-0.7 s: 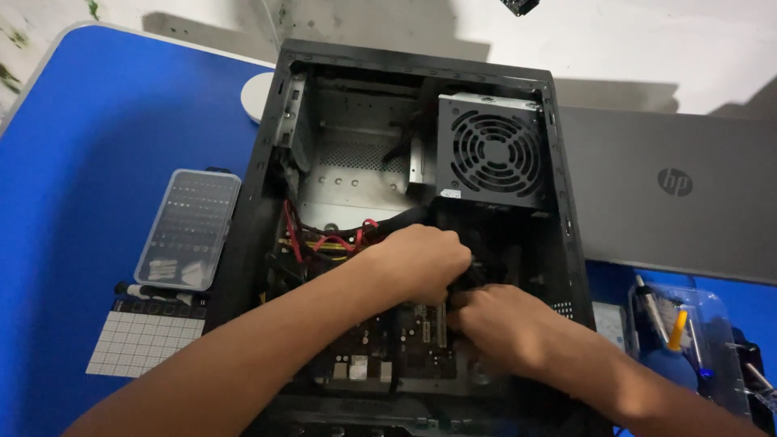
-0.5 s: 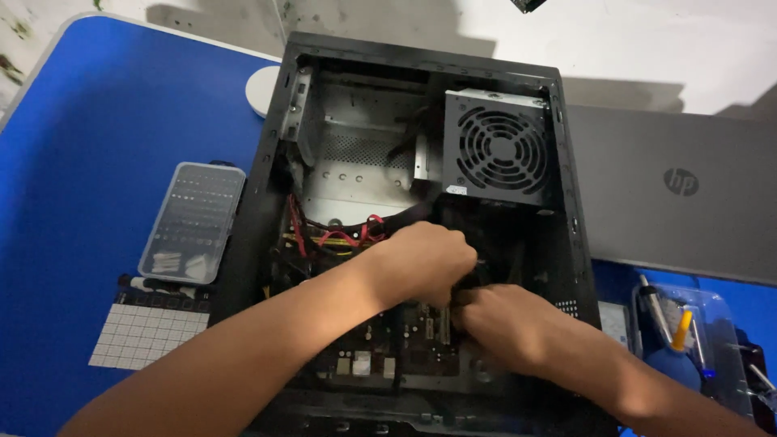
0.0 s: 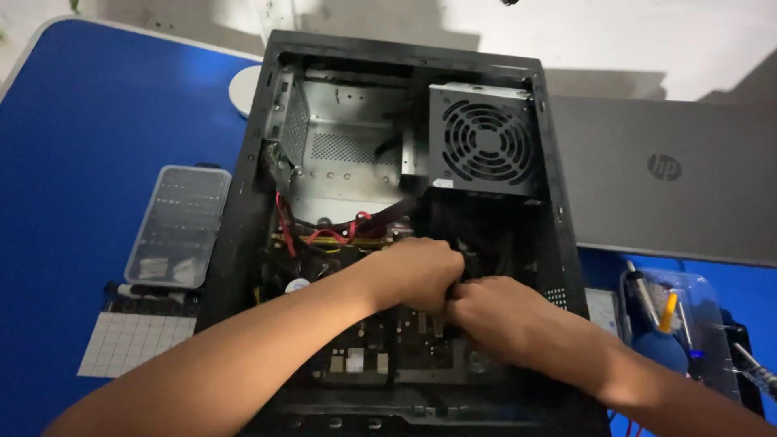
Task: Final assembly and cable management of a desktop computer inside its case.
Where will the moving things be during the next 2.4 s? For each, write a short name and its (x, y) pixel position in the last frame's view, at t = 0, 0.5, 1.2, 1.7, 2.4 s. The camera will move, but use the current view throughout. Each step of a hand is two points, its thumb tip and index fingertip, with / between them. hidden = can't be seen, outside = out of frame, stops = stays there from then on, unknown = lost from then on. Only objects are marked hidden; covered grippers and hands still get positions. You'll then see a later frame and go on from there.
black sleeved power cable bundle: (455, 289) (456, 296) (456, 292) (455, 293) (428, 268)
left hand: (439, 302)/(437, 292) (442, 322)/(436, 303) (439, 300)/(439, 298) (438, 300)/(435, 299) (332, 191)/(327, 148)
right hand: (477, 325)/(458, 325) (472, 338)/(458, 330) (459, 330)/(467, 323) (468, 338)/(469, 335) (536, 221)/(578, 161)

